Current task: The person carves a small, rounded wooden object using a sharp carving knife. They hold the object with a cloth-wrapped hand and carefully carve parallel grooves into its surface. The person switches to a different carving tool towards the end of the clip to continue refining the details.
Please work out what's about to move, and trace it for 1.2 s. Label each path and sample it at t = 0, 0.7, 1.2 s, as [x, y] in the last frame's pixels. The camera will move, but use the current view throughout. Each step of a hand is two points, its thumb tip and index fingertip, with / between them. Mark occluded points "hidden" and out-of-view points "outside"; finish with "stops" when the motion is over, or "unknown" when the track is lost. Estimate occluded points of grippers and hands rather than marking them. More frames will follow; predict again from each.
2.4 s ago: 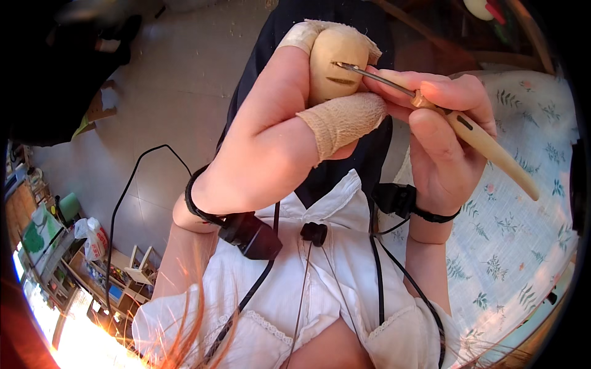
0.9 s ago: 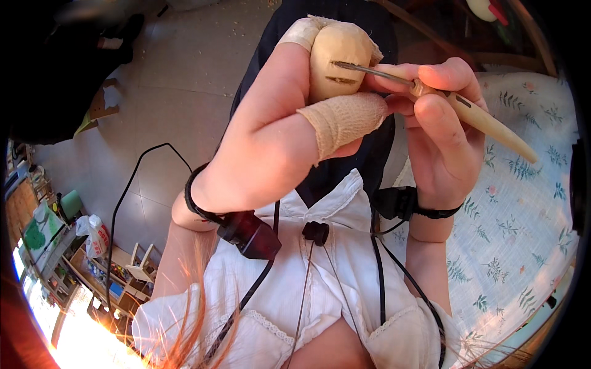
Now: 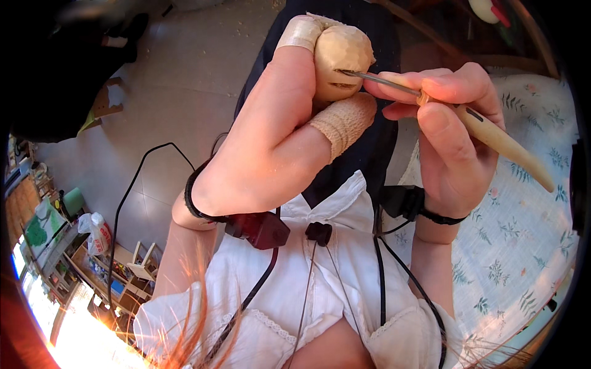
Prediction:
small rounded wooden carving with grooves: [342, 63] [334, 47] [335, 50]
left hand: [361, 108]/[356, 53] [391, 91]/[381, 28] [362, 88]/[353, 33]
right hand: [438, 111]/[429, 84] [449, 99]/[428, 63] [426, 100]/[419, 72]

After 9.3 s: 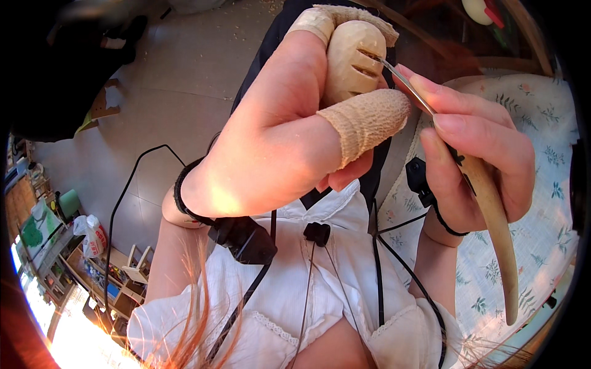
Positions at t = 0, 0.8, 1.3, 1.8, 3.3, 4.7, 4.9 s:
small rounded wooden carving with grooves: [356, 61] [361, 70] [360, 65] [347, 73] [349, 84] [351, 72] [356, 75]
wooden-handled carving knife: [467, 161] [479, 138] [481, 162] [467, 168] [467, 163] [460, 153] [471, 161]
left hand: [404, 106]/[386, 34] [397, 125]/[388, 49] [426, 110]/[392, 28] [377, 131]/[376, 45] [392, 144]/[384, 50] [374, 118]/[373, 49] [385, 127]/[380, 53]
right hand: [432, 129]/[455, 125] [442, 134]/[464, 116] [440, 137]/[466, 135] [417, 144]/[447, 139] [421, 153]/[455, 141] [431, 162]/[456, 138] [432, 153]/[462, 139]

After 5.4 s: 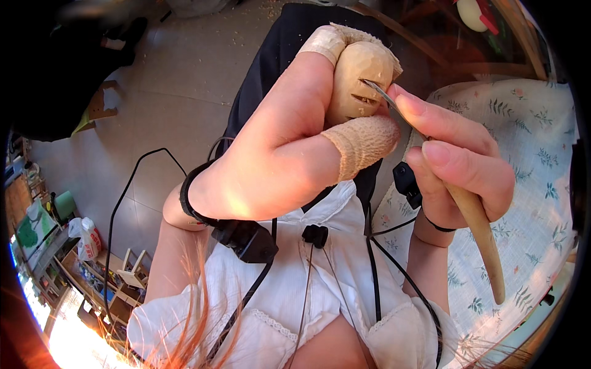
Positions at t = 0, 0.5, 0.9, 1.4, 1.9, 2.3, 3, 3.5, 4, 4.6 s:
wooden-handled carving knife: [452, 180] [461, 151] [463, 169] [453, 181] [476, 164] [476, 179] [452, 191] [474, 176] [485, 152] [473, 183]
left hand: [387, 136]/[387, 61] [373, 132]/[386, 63] [390, 132]/[387, 56] [381, 135]/[381, 55] [392, 121]/[383, 56] [398, 131]/[384, 60] [382, 120]/[376, 53] [403, 117]/[378, 44] [396, 128]/[392, 59] [395, 133]/[388, 66]
right hand: [415, 155]/[442, 150] [424, 153]/[447, 133] [429, 156]/[451, 145] [414, 159]/[431, 150] [444, 162]/[465, 149] [441, 153]/[458, 147] [421, 151]/[441, 142] [437, 153]/[456, 143] [454, 153]/[477, 136] [434, 156]/[451, 152]

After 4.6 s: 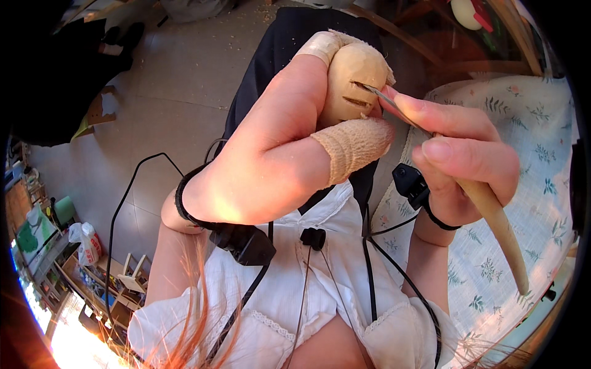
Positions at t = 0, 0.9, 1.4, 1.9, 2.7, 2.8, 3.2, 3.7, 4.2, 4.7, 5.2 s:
small rounded wooden carving with grooves: [355, 83] [379, 98] [438, 122] [451, 120] [409, 135] [413, 136] [426, 111] [431, 109] [416, 110] [431, 113] [433, 114]
wooden-handled carving knife: [464, 178] [518, 174] [507, 184] [488, 205] [480, 196] [486, 187] [494, 178] [479, 209] [487, 182] [498, 201] [500, 190]
left hand: [383, 132]/[376, 67] outside/[419, 91] [458, 41]/[450, 102] [463, 67]/[452, 95] [431, 95]/[434, 98] [434, 92]/[436, 97] [421, 63]/[449, 103] [433, 80]/[450, 93] [412, 74]/[440, 87] [413, 69]/[444, 93] [423, 61]/[439, 89]
right hand: [423, 153]/[440, 148] [503, 180]/[518, 165] [494, 196]/[508, 182] [473, 195]/[483, 187] [448, 179]/[462, 170] [452, 178]/[466, 166] [471, 176]/[483, 161] [461, 186]/[470, 177] [448, 173]/[464, 159] [468, 189]/[482, 174] [473, 195]/[485, 172]

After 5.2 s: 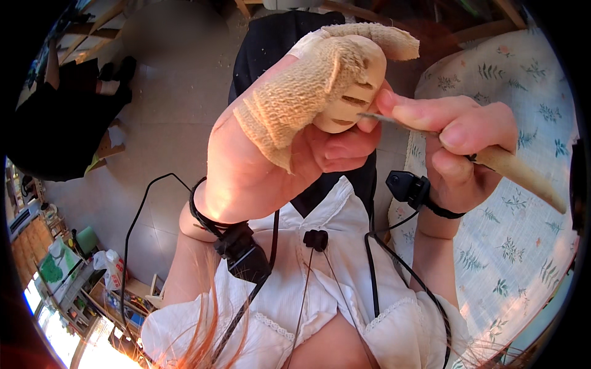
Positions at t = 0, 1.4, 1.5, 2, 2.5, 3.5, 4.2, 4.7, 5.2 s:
small rounded wooden carving with grooves: [356, 89] [338, 74] [342, 73] [338, 79] [322, 69] [336, 78] [339, 85] [343, 80] [350, 85]
wooden-handled carving knife: [471, 152] [466, 121] [464, 117] [456, 115] [452, 134] [455, 126] [472, 125] [457, 116] [463, 110]
left hand: [288, 45]/[376, 60] [209, 105]/[359, 23] [252, 85]/[360, 30] [209, 111]/[344, 19] [212, 73]/[340, 10] [281, 60]/[345, 28] [215, 98]/[376, 13] [271, 35]/[369, 18] [277, 36]/[373, 21]
right hand: [435, 166]/[447, 135] [462, 131]/[458, 84] [461, 127]/[457, 80] [437, 110]/[443, 78] [404, 130]/[425, 89] [423, 120]/[432, 87] [458, 114]/[443, 79] [459, 114]/[441, 77] [444, 103]/[437, 72]

